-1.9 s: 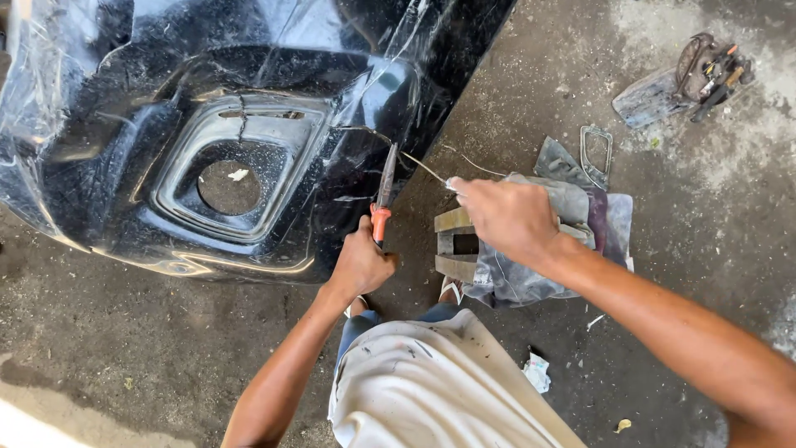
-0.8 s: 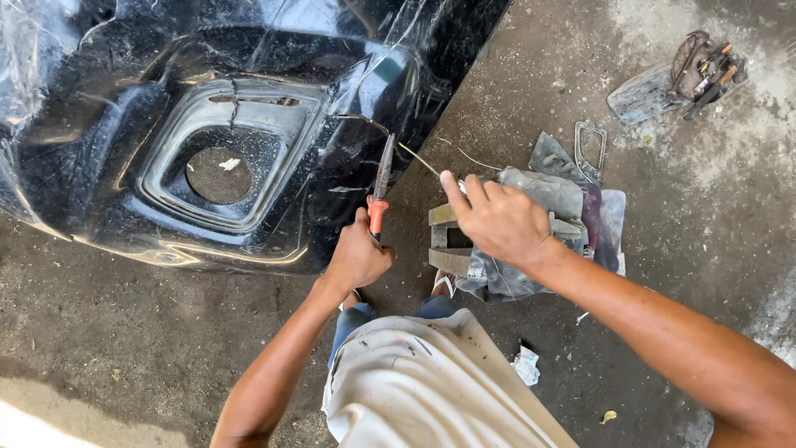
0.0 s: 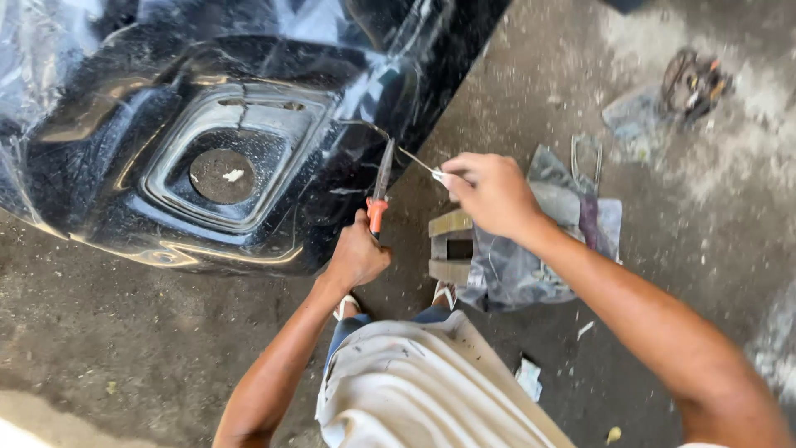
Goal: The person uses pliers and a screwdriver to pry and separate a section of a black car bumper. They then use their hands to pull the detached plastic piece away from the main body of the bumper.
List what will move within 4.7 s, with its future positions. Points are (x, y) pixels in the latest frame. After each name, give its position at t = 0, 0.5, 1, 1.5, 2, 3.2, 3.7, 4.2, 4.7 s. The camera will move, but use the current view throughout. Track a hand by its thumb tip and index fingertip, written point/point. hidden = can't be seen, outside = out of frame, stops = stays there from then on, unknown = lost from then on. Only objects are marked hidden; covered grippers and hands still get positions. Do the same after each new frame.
orange-handled needle-nose pliers: (378, 198) (377, 201) (377, 204) (378, 206) (376, 206) (378, 204) (345, 220) (355, 207) (361, 175)
thin screwdriver with silvery handle: (438, 175) (445, 190) (444, 181) (437, 189) (437, 185) (438, 181) (443, 182) (441, 181) (450, 176)
left hand: (383, 251)/(368, 229) (381, 251)/(368, 226) (382, 255)/(371, 230) (383, 256)/(370, 233) (381, 255)/(370, 232) (385, 255)/(373, 229) (372, 254)/(357, 233) (361, 233)/(355, 213) (351, 215)/(326, 188)
right hand: (446, 179)/(444, 168) (459, 209)/(458, 189) (454, 190)/(447, 192) (452, 213)/(447, 182) (443, 202)/(446, 186) (441, 194)/(437, 194) (446, 192)/(455, 188) (442, 195)/(456, 186) (454, 191)/(465, 177)

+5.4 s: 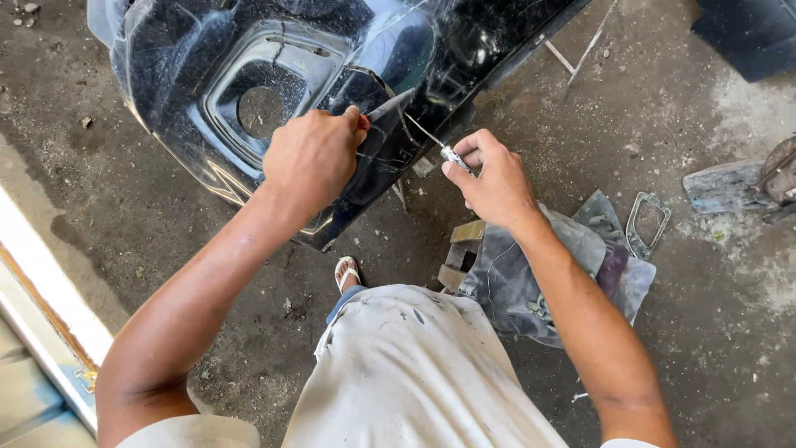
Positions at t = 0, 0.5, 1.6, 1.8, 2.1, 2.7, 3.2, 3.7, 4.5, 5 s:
orange-handled needle-nose pliers: (371, 117) (378, 110) (356, 115) (367, 117) (353, 106) (355, 125) (358, 130) (360, 117) (357, 130) (359, 134)
left hand: (363, 132)/(355, 128) (361, 121)/(352, 136) (341, 136)/(341, 106) (355, 134)/(350, 119) (332, 120)/(338, 86) (346, 133)/(344, 131) (354, 144)/(348, 143) (353, 133)/(346, 122) (366, 135)/(328, 135) (361, 173)/(338, 157)

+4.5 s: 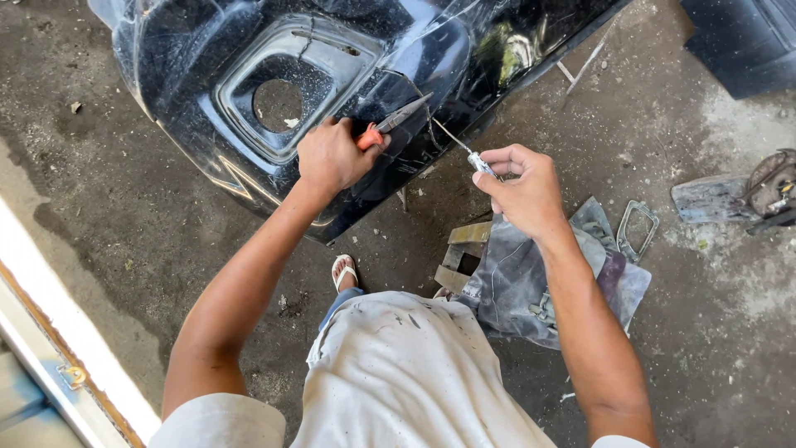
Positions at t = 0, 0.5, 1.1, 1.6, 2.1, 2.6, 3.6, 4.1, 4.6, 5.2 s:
orange-handled needle-nose pliers: (379, 131) (381, 135) (380, 142) (384, 152) stops
thin screwdriver with silvery handle: (475, 159) (472, 162) (453, 166) (455, 167) (451, 162) (443, 160) (449, 159) (449, 152) (448, 137) (444, 161)
left hand: (390, 137)/(349, 134) (382, 174)/(358, 157) (369, 172)/(357, 153) (370, 187)/(362, 163) (373, 189)/(362, 165) (376, 190)/(363, 162) (377, 192)/(364, 165) (373, 179)/(366, 162) stops
right hand: (477, 175)/(481, 163) (477, 181)/(480, 163) (459, 196)/(456, 168) (457, 186)/(462, 165) (446, 183)/(452, 158) (457, 191)/(441, 156) (457, 171)/(456, 158) (450, 176)/(464, 166) (451, 158)/(466, 140) (447, 185)/(457, 171)

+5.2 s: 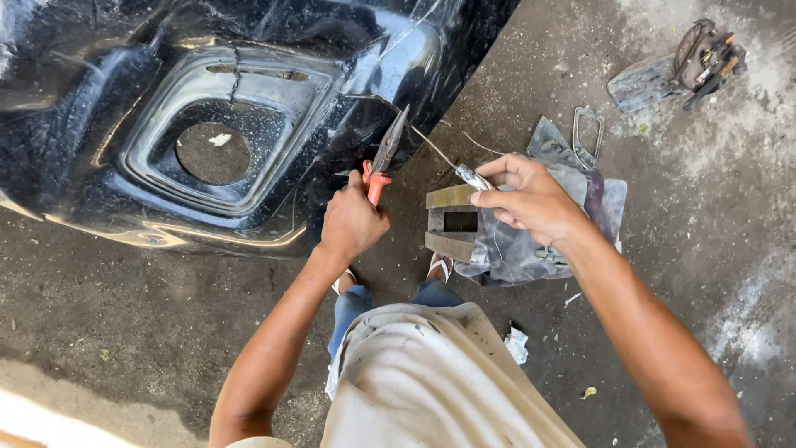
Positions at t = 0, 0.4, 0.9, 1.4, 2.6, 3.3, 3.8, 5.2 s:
right hand: (477, 197)/(477, 178) (480, 195)/(484, 172) (472, 182)/(471, 167) (469, 184)/(466, 165) (476, 190)/(476, 179) (476, 183)/(479, 157) (473, 182)/(461, 183) (479, 193)/(483, 175)

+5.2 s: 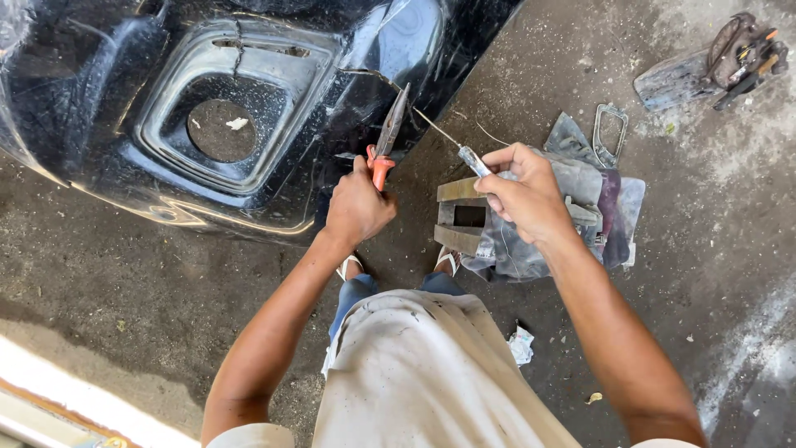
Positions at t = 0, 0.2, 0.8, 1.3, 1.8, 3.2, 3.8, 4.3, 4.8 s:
thin screwdriver with silvery handle: (466, 153) (470, 151) (451, 154) (460, 141) (457, 151) (455, 154) (453, 143) (438, 172) (441, 191)
left hand: (383, 192)/(365, 176) (385, 192)/(367, 174) (385, 198)/(368, 178) (387, 200)/(370, 176) (390, 198)/(374, 173) (388, 206)/(373, 184) (390, 205)/(373, 180) (390, 205)/(375, 179) (403, 194)/(377, 169)
right hand: (478, 183)/(484, 164) (482, 177)/(490, 165) (475, 164)/(466, 171) (467, 165)/(472, 147) (479, 161)/(471, 167) (470, 172)/(460, 160) (466, 160)/(461, 140) (448, 181)/(422, 179) (404, 207)/(400, 189)

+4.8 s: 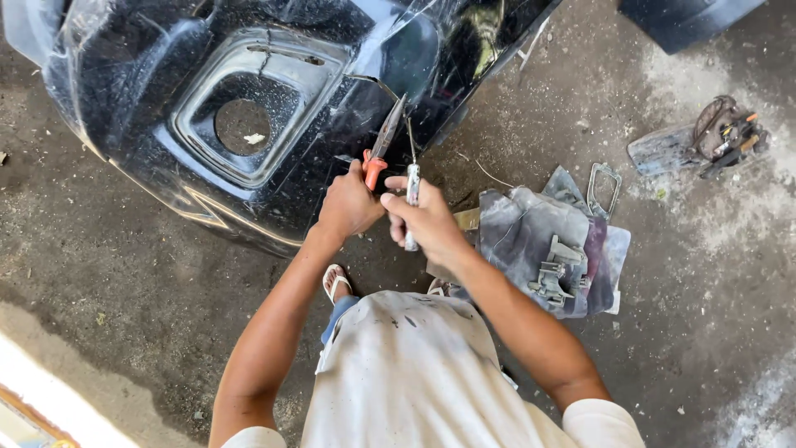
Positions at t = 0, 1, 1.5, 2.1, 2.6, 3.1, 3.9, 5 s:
orange-handled needle-nose pliers: (377, 157) (373, 151) (369, 152) (363, 149) (332, 141) (324, 147) (370, 151) (367, 155)
thin screwdriver with silvery handle: (413, 172) (432, 176) (464, 156) (484, 206) (508, 267) (504, 254) (521, 249) (521, 249)
thin bent metal wire: (512, 236) (512, 236) (512, 236) (512, 236) (512, 236) (512, 236) (504, 257) (401, 128)
left hand: (389, 193)/(370, 170) (376, 187)/(361, 171) (371, 183)/(358, 168) (370, 186)/(356, 166) (346, 177)/(338, 171) (340, 183)/(332, 178) (380, 188)/(365, 172) (379, 195)/(354, 182)
right hand: (386, 198)/(386, 185) (438, 182)/(411, 195) (478, 175)/(475, 149) (485, 221)/(474, 222) (497, 277)/(503, 277) (492, 262)/(505, 249) (481, 204)/(482, 197) (401, 119)/(403, 118)

